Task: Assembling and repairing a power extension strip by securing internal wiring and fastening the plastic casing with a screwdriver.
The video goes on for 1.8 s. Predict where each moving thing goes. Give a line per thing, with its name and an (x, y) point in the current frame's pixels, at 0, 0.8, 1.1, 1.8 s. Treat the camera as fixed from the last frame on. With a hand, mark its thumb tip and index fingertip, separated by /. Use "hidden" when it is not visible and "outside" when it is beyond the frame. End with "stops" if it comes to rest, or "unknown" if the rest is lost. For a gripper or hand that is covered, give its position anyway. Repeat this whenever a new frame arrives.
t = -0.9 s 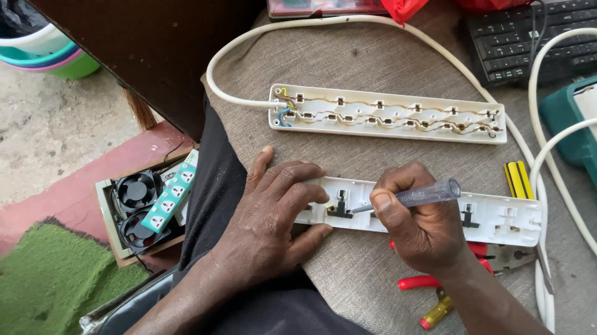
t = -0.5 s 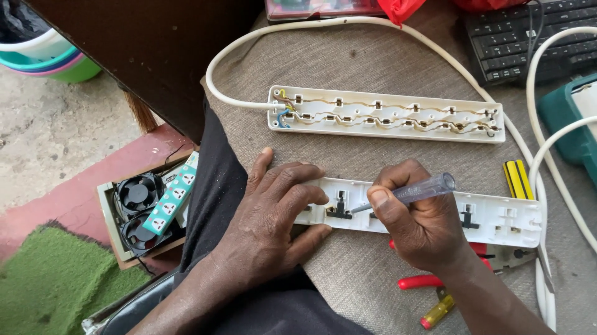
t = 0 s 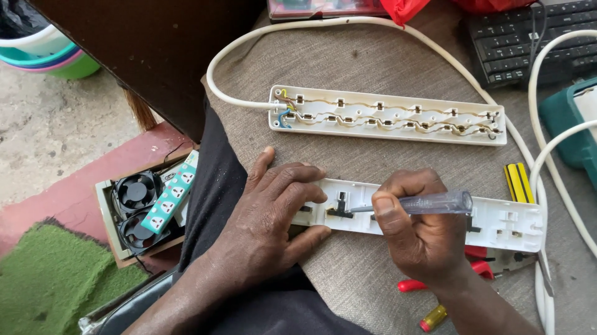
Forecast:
clear-handled tester screwdriver: (412, 205) (407, 199) (424, 196) (522, 173)
small black T-shaped socket shutter: (340, 209) (323, 284) (316, 313) hidden
left hand: (329, 230)/(322, 201) (328, 229)/(333, 204) (333, 243)/(339, 203) (373, 291)/(378, 294)
right hand: (385, 197)/(391, 199) (380, 194)/(386, 201) (407, 187)/(406, 195) (517, 156)/(503, 170)

